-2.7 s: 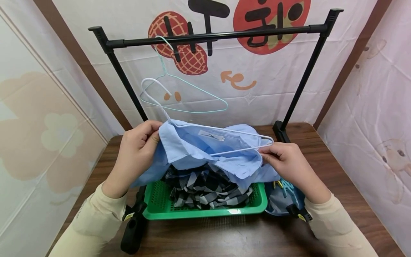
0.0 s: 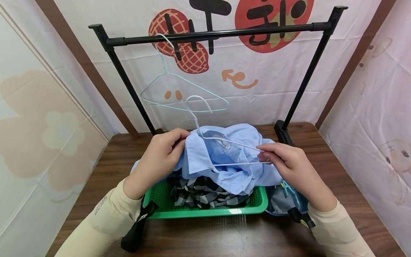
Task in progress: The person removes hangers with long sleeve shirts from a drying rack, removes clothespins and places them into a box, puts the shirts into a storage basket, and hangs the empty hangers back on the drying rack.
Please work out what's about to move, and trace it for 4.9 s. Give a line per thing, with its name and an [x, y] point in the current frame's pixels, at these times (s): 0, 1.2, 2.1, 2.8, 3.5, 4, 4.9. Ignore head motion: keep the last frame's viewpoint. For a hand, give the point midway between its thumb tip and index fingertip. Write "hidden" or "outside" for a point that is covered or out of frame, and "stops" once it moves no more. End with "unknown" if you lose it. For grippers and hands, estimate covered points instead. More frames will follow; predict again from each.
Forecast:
white wire hanger: [207, 148] [213, 145] [221, 138] [227, 136] [234, 135] [244, 129] [255, 122]
left hand: [182, 140] [172, 144] [157, 148] [150, 154] [147, 157] [143, 156] [140, 159]
right hand: [253, 154] [264, 147] [272, 142] [278, 139] [287, 137] [298, 134] [310, 130]

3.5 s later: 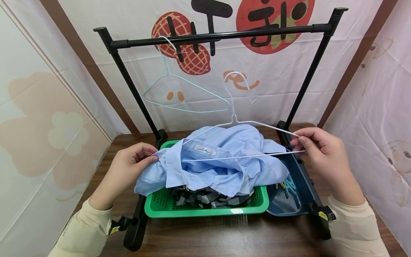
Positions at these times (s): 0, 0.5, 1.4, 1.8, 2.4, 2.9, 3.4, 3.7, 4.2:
white wire hanger: [235, 135] [244, 130] [255, 123] stops
left hand: [149, 156] [146, 156] [142, 159] [143, 163] [141, 165] [142, 156] [125, 125] [119, 108] [110, 84]
right hand: [287, 138] [298, 134] [310, 131] stops

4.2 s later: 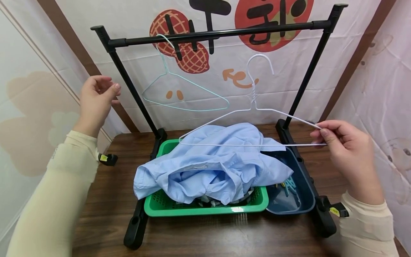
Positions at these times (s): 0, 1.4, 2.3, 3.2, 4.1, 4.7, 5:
white wire hanger: [254, 123] [255, 122] [259, 118] [284, 80] [291, 80] [269, 92] [264, 92]
left hand: [108, 83] [120, 68] [121, 72] [122, 74] stops
right hand: [310, 129] [313, 128] [317, 125] [339, 98] [340, 96] [314, 101] [307, 99]

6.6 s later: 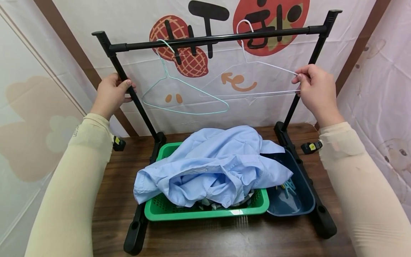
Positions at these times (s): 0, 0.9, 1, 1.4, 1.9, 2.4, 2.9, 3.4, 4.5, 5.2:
white wire hanger: [246, 74] [245, 75] [246, 77] [247, 80] [249, 82] [250, 83] stops
right hand: [288, 74] [289, 74] [290, 75] [291, 79] [291, 83] [290, 87] [289, 92] [288, 91] [290, 91] [296, 89]

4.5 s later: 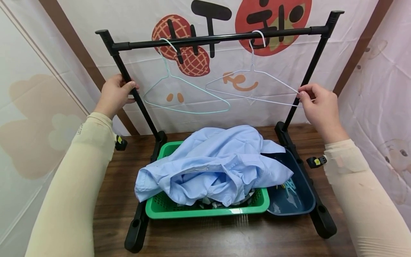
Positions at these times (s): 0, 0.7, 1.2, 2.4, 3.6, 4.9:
left hand: [128, 82] [128, 83] [128, 83] [128, 84] [127, 96] [136, 164]
right hand: [291, 91] [297, 89] [291, 101] [284, 135] [280, 139] [274, 143]

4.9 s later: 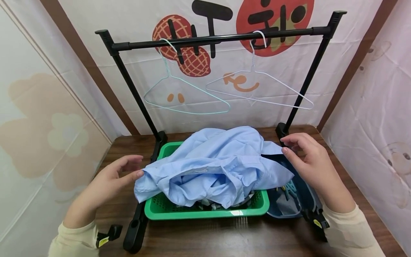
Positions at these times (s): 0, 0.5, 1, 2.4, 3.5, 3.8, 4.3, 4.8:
light blue shirt: [215, 166] [214, 166] [214, 166] [206, 173] [209, 165] [209, 162] stops
left hand: [135, 164] [142, 170] [148, 174] [151, 168] [182, 200] [184, 181] [188, 180] [189, 182]
right hand: [274, 145] [263, 156] [250, 167] [240, 162] [215, 197] [214, 179] [214, 176] [212, 179]

